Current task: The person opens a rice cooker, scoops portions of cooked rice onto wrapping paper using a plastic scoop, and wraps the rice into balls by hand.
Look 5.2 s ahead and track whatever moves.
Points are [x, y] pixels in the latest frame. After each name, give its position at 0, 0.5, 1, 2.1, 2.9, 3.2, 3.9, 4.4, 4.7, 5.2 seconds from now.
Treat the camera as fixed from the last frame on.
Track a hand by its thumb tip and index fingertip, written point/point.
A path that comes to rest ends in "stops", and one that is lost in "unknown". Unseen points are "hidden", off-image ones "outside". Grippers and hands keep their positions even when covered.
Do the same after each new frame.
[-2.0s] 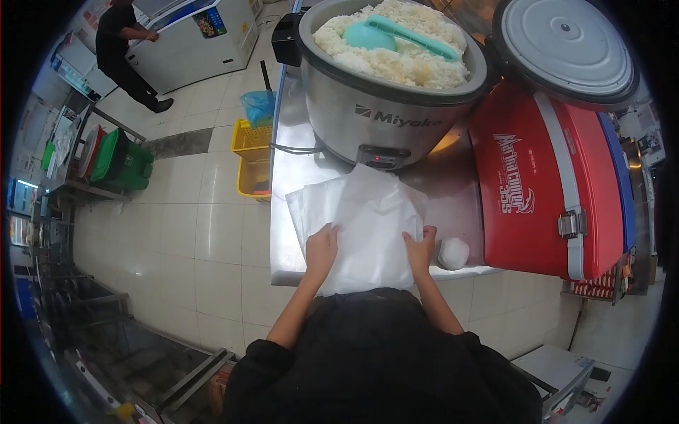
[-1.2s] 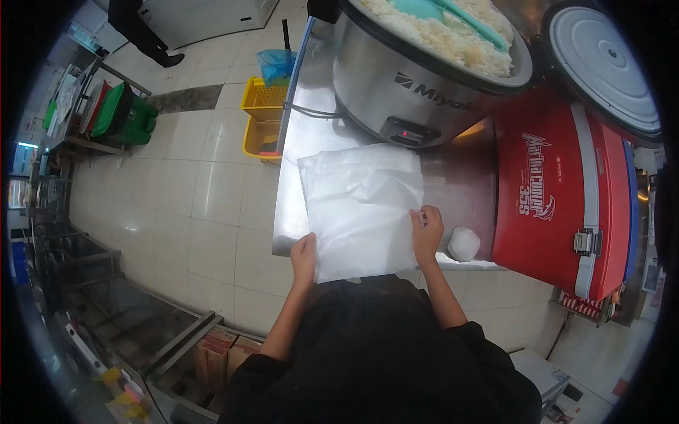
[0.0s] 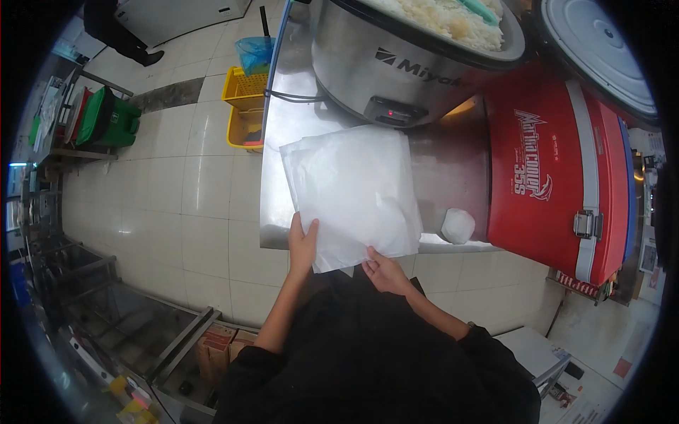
teal plastic rice scoop: [477, 8] [477, 8] [477, 8] outside outside outside outside outside [441, 21] outside
white wrapping paper sheet: [356, 198] [353, 193] [360, 192] [356, 181] stops
stack of white wrapping papers: [349, 200] [354, 197] [360, 194] [353, 182] stops
left hand: [313, 219]/[309, 212] [312, 213]/[284, 193] [316, 204]/[293, 174] outside stops
right hand: [370, 249]/[370, 246] [417, 193]/[428, 185] [453, 157]/[459, 142] [477, 19]/[474, 3] outside [499, 14]/[494, 1] outside outside [437, 2]/[461, 19] outside

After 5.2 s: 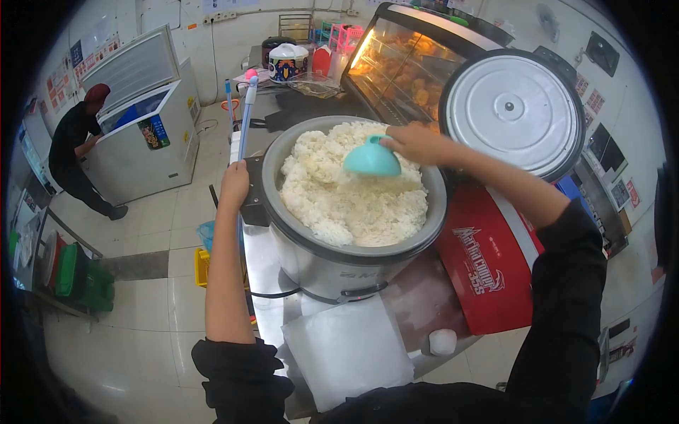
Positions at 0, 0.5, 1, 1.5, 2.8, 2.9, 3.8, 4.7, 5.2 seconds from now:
teal plastic rice scoop: [373, 158] [378, 175] [369, 192] [368, 210] [367, 143] [368, 153] [387, 208] [366, 202] [381, 219]
right hand: [383, 142]/[393, 142] [389, 158]/[393, 157] [379, 177]/[385, 176] [374, 193]/[384, 192] [369, 121]/[382, 126] [371, 133]/[385, 137] [380, 194]/[408, 203] [385, 193]/[389, 194] [377, 206]/[387, 207]

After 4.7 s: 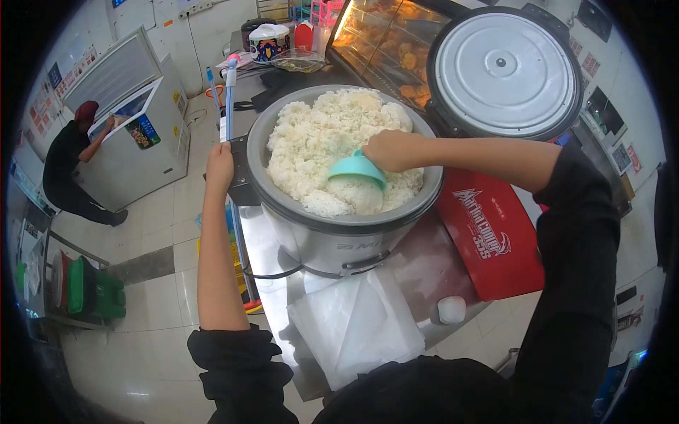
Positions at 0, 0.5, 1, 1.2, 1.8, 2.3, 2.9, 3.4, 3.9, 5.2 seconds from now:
teal plastic rice scoop: [358, 170] [375, 185] [374, 157] [368, 192] [376, 177] [461, 225] [382, 308] [349, 324] [363, 288] [368, 168]
white wrapping paper sheet: [359, 324] [359, 324] [359, 324] [359, 324] [359, 324] [359, 324] [379, 330] [356, 340] [356, 340] [365, 348]
round portion of rice: hidden hidden [375, 174] [376, 178] [378, 191] [444, 235] [375, 316] [370, 331] [365, 346] [365, 346]
left hand: [225, 141]/[229, 147] [226, 138]/[229, 142] [224, 141]/[228, 143] [224, 141]/[227, 145] [211, 147]/[213, 142] [371, 340]/[345, 324] [350, 356]/[335, 349] [362, 369]/[320, 346] [347, 372]/[315, 361] [351, 395]/[355, 389]
right hand: [377, 158]/[380, 159] [368, 171]/[379, 172] [378, 152]/[393, 159] [370, 170]/[387, 173] [373, 164]/[397, 162] [455, 230]/[457, 254] [391, 301]/[397, 313] [362, 336]/[360, 324] [391, 316]/[391, 281] [422, 350]/[417, 349]

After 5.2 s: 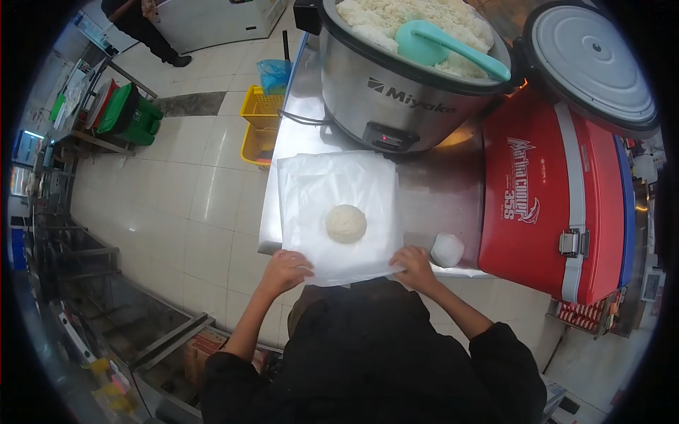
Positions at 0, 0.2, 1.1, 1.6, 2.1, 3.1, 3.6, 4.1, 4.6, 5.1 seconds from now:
white wrapping paper sheet: [345, 225] [345, 214] [346, 210] [342, 225] [341, 239] [353, 223] [354, 226] [370, 222] [421, 208] [430, 211]
left hand: [302, 267]/[309, 262] [295, 235]/[297, 241] [374, 256]/[349, 224] [373, 256]/[350, 225] [334, 257]/[328, 232] [338, 217]/[352, 209] [343, 239]/[340, 206] [362, 226]/[362, 203] [387, 205]/[360, 176] [334, 217]/[337, 194]
right hand: [396, 267]/[393, 261] [399, 236]/[399, 236] [344, 196]/[343, 183] [350, 226]/[347, 221] [346, 269]/[350, 238] [377, 216]/[373, 216] [368, 234]/[375, 211] [369, 221]/[382, 203] [425, 196]/[433, 198] [459, 43]/[458, 32]

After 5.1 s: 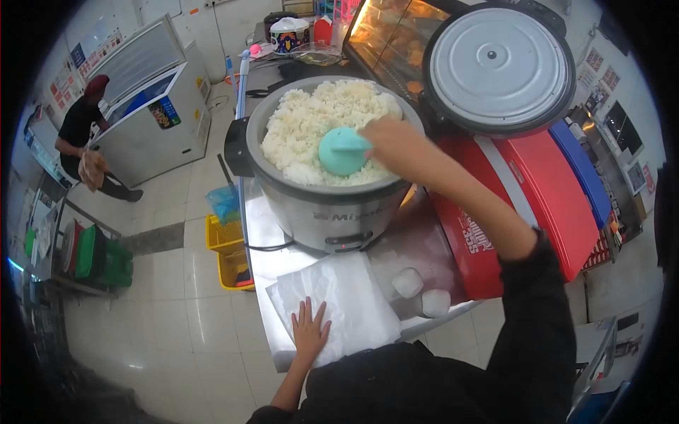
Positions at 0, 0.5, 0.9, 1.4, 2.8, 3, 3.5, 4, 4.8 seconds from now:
teal plastic rice scoop: [346, 149] [414, 110] [384, 167] [378, 148] [375, 161] [372, 140] [364, 179] [385, 139] [346, 300]
round portion of rice: hidden hidden hidden hidden [356, 163] [358, 148] [353, 182] [369, 145] [335, 306]
left hand: [329, 323]/[323, 304] [214, 156]/[207, 140] [237, 120]/[239, 114] [235, 120]/[240, 115] [235, 120]/[241, 117] [234, 119]/[240, 116] [234, 119]/[240, 116] [230, 120]/[236, 114] [343, 342]/[305, 321]
right hand: [373, 152]/[368, 140] [411, 90]/[425, 91] [379, 145]/[387, 147] [352, 128]/[370, 131] [346, 134]/[367, 143] [361, 118]/[382, 127] [347, 150]/[368, 158] [377, 132]/[396, 131] [345, 290]/[356, 302]

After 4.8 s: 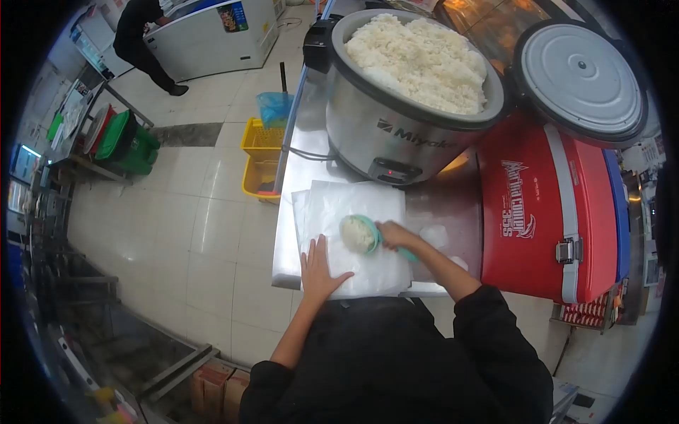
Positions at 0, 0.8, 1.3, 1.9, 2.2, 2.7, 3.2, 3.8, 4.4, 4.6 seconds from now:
teal plastic rice scoop: [367, 235] [357, 231] [440, 89] stops
round portion of rice: [355, 235] [354, 235] [353, 235] [353, 235] [353, 235] [353, 235] [355, 252] [358, 248] hidden hidden
left hand: [352, 274]/[322, 238] [340, 269]/[313, 242] [331, 260]/[309, 237] [326, 283]/[314, 268] [324, 279]/[318, 273] [330, 279]/[326, 270] [308, 289]/[315, 289] [355, 281]/[348, 257] [385, 277]/[358, 250] [386, 276]/[360, 248]
right hand: [372, 222]/[378, 240] [360, 248]/[373, 230] [453, 86]/[445, 64] [349, 294]/[347, 283] [346, 291]/[347, 284] [359, 284]/[357, 277] [400, 284]/[398, 279] [374, 225]/[376, 214] [354, 228]/[350, 216] [358, 234]/[354, 227]

